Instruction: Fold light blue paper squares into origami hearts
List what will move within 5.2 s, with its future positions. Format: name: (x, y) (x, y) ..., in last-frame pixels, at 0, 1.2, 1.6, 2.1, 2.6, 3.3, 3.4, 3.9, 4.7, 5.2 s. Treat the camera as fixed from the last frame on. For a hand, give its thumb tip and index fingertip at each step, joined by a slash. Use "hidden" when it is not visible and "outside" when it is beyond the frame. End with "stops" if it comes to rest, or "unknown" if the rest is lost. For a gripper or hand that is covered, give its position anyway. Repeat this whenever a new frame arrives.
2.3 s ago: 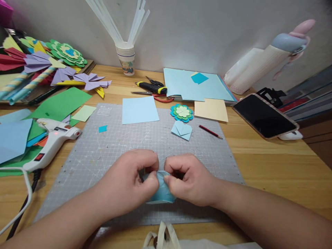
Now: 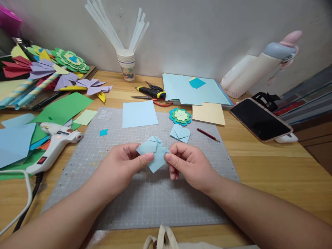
light blue origami heart: (154, 153) hidden (185, 138) stops
light blue paper square: (140, 113) (140, 113) (138, 133) (154, 203) (160, 205) (156, 184) (155, 181) (152, 192) (151, 182) (153, 175)
left hand: (158, 156)/(155, 161) (147, 151)/(146, 145) (108, 136)/(104, 132) (139, 212)/(152, 193) (142, 225)/(156, 197) (134, 232)/(156, 197) (135, 224)/(153, 194) (127, 245)/(145, 230) (137, 205)/(135, 212) (152, 211)/(162, 190)
right hand: (163, 155)/(172, 163) (151, 126)/(147, 116) (132, 159)/(133, 135) (161, 235)/(151, 205) (162, 246)/(155, 198) (176, 205)/(161, 184) (173, 205)/(160, 182) (168, 234)/(157, 205) (171, 200)/(168, 204) (163, 163)/(166, 170)

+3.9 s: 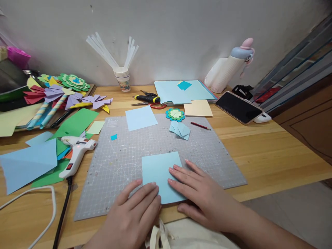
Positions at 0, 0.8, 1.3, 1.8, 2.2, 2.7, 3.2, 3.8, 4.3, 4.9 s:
light blue paper square: (163, 177) (161, 168) stops
left hand: (152, 210)/(163, 201) (154, 184)/(154, 189) (166, 189)/(170, 173) (165, 186)/(167, 172) (167, 186)/(166, 171) (166, 185)/(166, 169) (165, 188)/(166, 171) stops
right hand: (181, 203)/(169, 184) (179, 175)/(177, 181) (168, 153)/(171, 158) (170, 151)/(166, 152) (170, 152)/(167, 152) (171, 151)/(166, 150) (175, 151)/(171, 150) (180, 159)/(171, 154) stops

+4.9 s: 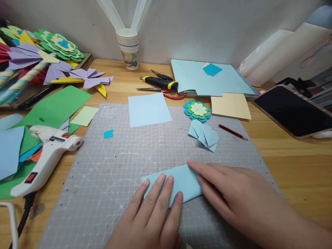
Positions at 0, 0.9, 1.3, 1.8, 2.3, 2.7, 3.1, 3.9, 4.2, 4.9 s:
light blue paper square: (172, 186) (172, 186) (172, 185) (172, 185) (173, 185) (173, 186) (174, 190) (171, 189) (172, 191) (179, 199)
left hand: (175, 223)/(180, 196) (171, 223)/(180, 197) (175, 224)/(180, 197) (176, 225)/(179, 194) (171, 222)/(182, 194) (187, 234)/(195, 204) outside/(143, 230) (152, 221)/(138, 213) (155, 217)/(149, 218) outside/(180, 223)
right hand: (204, 180)/(188, 169) (202, 179)/(188, 168) (202, 179)/(188, 168) (207, 183)/(189, 178) (195, 225)/(185, 198) (218, 215)/(201, 195) (217, 213)/(210, 205) (201, 195)/(207, 201) (200, 194)/(206, 201) (210, 214)/(189, 211)

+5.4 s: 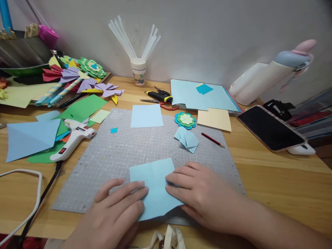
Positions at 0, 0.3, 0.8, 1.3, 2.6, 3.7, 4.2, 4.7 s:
light blue paper square: (156, 187) (154, 181) (155, 179) (154, 179) (155, 180) (157, 179) stops
left hand: (138, 209)/(144, 211) (136, 191)/(136, 189) (150, 201)/(159, 187) (149, 198)/(159, 183) (151, 198)/(159, 182) stops
right hand: (177, 202)/(169, 197) (171, 179)/(176, 189) (171, 172)/(169, 168) (171, 169)/(169, 167) (174, 169)/(170, 168) (175, 170)/(173, 168) (174, 170)/(172, 169) (162, 195)/(159, 190)

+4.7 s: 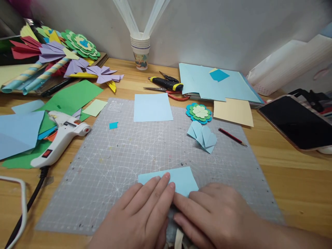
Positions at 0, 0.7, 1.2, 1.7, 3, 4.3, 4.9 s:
light blue paper square: (168, 185) (167, 186) (168, 191) (168, 193) (157, 185) (162, 178) (162, 178)
left hand: (164, 214)/(172, 189) (181, 237)/(185, 207) (138, 235)/(134, 223) (151, 205)/(160, 173) (150, 211)/(160, 206) (149, 196)/(144, 207) (147, 194)/(136, 206)
right hand: (180, 212)/(173, 201) (207, 223)/(192, 198) (201, 216)/(197, 210) (184, 201)/(175, 170) (197, 196)/(187, 203) (185, 184)/(191, 190) (183, 178)/(192, 185)

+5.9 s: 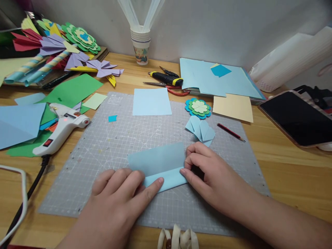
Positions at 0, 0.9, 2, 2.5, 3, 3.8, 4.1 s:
light blue paper square: (158, 168) (158, 168) (158, 167) (158, 168) (159, 170) (165, 160) (167, 168)
left hand: (136, 192)/(162, 181) (134, 193)/(163, 181) (146, 196)/(167, 183) (144, 218)/(154, 196) unknown
right hand: (185, 167)/(187, 174) (186, 168)/(188, 175) (197, 200)/(189, 185) (200, 203)/(186, 186) (188, 184)/(198, 197) unknown

